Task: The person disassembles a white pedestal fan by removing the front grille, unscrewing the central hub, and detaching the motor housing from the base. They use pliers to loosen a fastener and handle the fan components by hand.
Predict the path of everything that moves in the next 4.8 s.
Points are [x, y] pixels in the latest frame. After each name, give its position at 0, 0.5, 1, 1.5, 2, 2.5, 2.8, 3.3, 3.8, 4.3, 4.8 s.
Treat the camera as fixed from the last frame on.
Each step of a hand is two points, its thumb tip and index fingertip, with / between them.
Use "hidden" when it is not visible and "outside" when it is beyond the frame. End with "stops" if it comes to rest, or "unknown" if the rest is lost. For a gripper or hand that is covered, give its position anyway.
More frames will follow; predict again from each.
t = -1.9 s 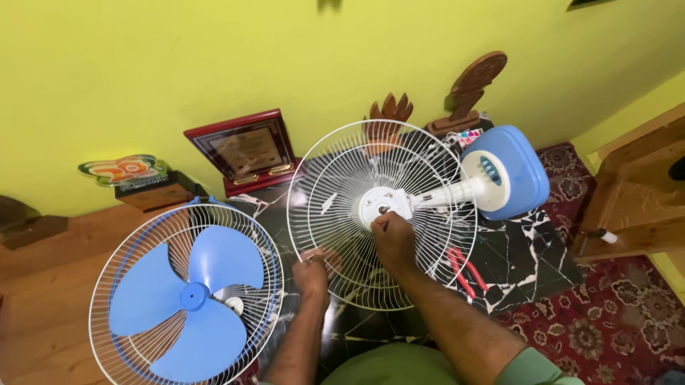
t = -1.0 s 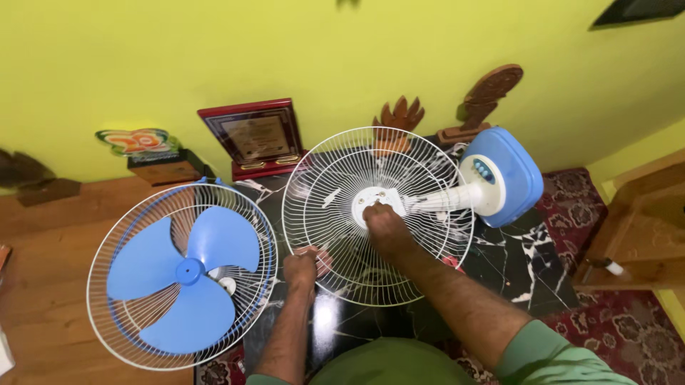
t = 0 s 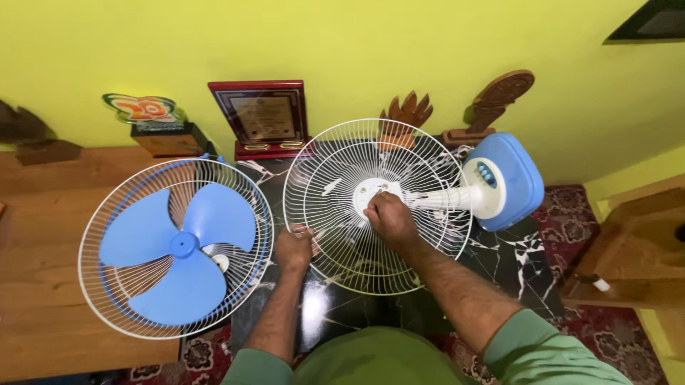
left hand: [311, 231]/[306, 229] [311, 232]/[306, 230] [310, 232]/[299, 233] [369, 219]/[371, 209] [355, 221]/[364, 210] [365, 218]/[370, 210] [365, 218]/[364, 215] [366, 224]/[369, 217] [372, 221]/[366, 216] [365, 220]/[362, 219] [363, 219]/[361, 218]
right hand: [366, 212]/[374, 212] [370, 214]/[363, 205] [376, 232]/[381, 212] [378, 231]/[383, 207] [389, 271]/[400, 245] [407, 296]/[409, 292] [411, 299]/[410, 296] [412, 307]/[414, 303] [413, 306]/[409, 299] stops

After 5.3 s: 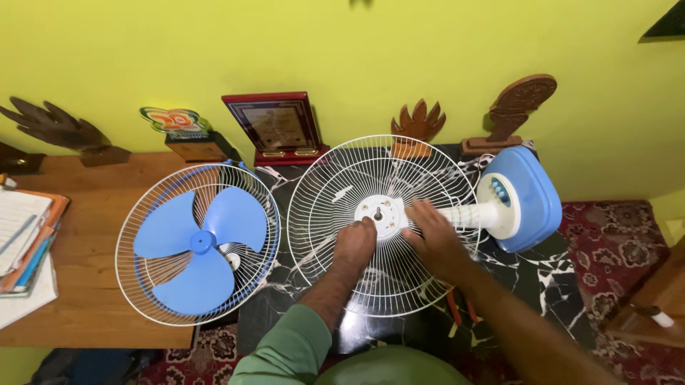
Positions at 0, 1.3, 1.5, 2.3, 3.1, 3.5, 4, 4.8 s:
left hand: [364, 235]/[364, 230] [369, 233]/[373, 229] [366, 234]/[370, 226] [371, 231]/[367, 232] [368, 232]/[365, 229] [369, 237]/[367, 229] [372, 238]/[364, 235] [360, 236]/[376, 220]
right hand: [405, 233]/[409, 208] [389, 244]/[398, 202] stops

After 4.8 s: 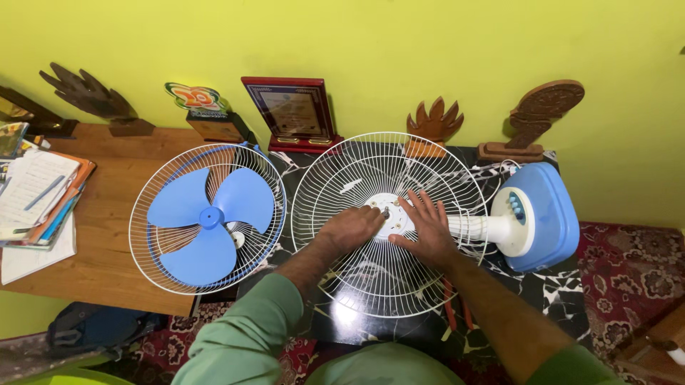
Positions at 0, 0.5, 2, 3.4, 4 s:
left hand: [362, 227]/[380, 213] [375, 230]/[373, 219] [373, 230]/[369, 226] [373, 232]/[369, 228] [373, 236]/[371, 224]

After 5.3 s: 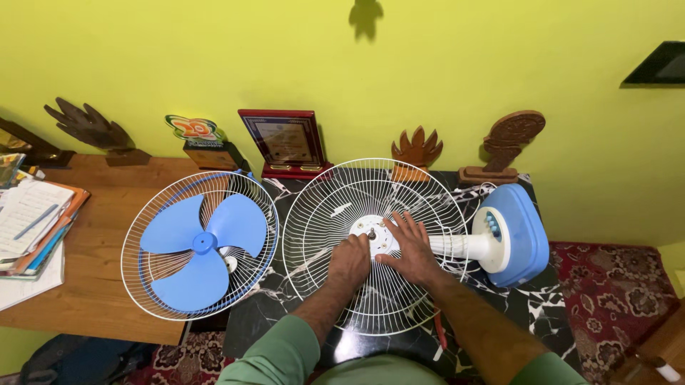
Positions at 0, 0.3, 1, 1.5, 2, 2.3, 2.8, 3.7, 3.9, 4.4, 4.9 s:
red-handled pliers: [440, 324] [440, 324] [440, 324] [440, 324] [440, 324] [440, 324] [440, 324] [468, 295] [390, 260] [386, 233] [382, 231]
left hand: [363, 250]/[357, 246] [361, 248]/[356, 243] [353, 263]/[359, 241] [364, 250]/[360, 241] [339, 256]/[312, 240] [308, 260]/[312, 261] [301, 266]/[305, 265] [308, 262]/[312, 259] [310, 261]/[313, 256] [299, 261]/[302, 256] [301, 262]/[303, 257]
right hand: [374, 259]/[386, 220] [376, 259]/[387, 219] [375, 258]/[387, 218] [375, 260]/[387, 219] [379, 264]/[389, 224] [379, 259]/[390, 222] [449, 289]/[450, 295] [450, 292]/[450, 275] [377, 265]/[387, 274] [378, 242]/[386, 247] [370, 239]/[381, 241]

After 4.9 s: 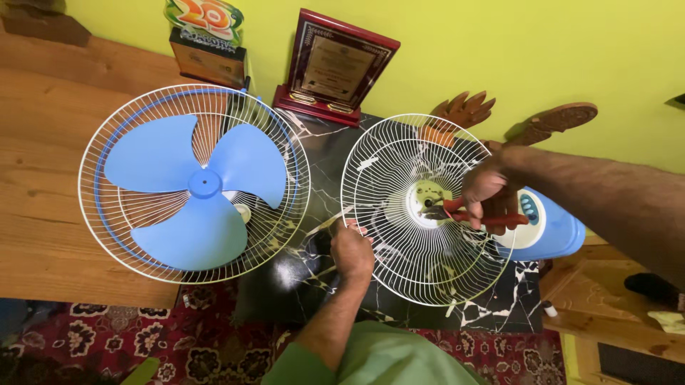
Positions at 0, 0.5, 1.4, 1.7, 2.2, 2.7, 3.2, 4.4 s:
red-handled pliers: [466, 213] [459, 210] [449, 197] [445, 236] [415, 260] [414, 276] stops
right hand: [475, 225]/[480, 227] [467, 220]/[468, 223] [468, 211]/[465, 189] [478, 252]/[450, 229] [432, 268]/[430, 253] [422, 228]/[426, 210] [425, 230]/[421, 205] [421, 221]/[413, 210]

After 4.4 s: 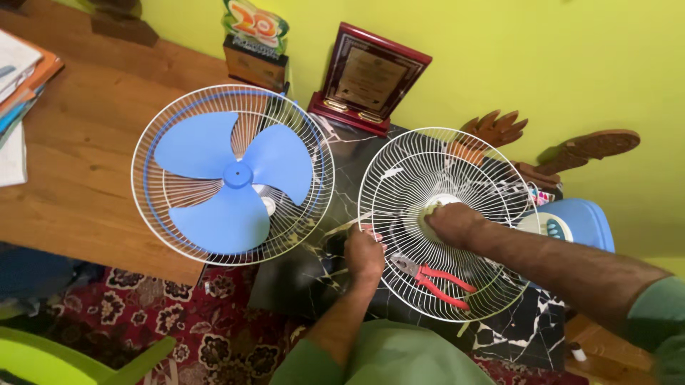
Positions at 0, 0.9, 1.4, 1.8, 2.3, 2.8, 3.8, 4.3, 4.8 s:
left hand: [370, 233]/[370, 226] [366, 236]/[369, 230] [373, 241]/[368, 234] [369, 249]/[367, 236] [372, 247]/[364, 239] [372, 245]/[365, 235] [374, 244]/[365, 234] [374, 247]/[368, 238] [364, 240]/[365, 232]
right hand: [440, 232]/[433, 220] [450, 236]/[422, 215] [446, 238]/[429, 224] [447, 242]/[424, 223] [454, 248]/[425, 224] [449, 236]/[427, 215] [443, 243]/[434, 221] [436, 230]/[441, 232] [438, 228]/[445, 233]

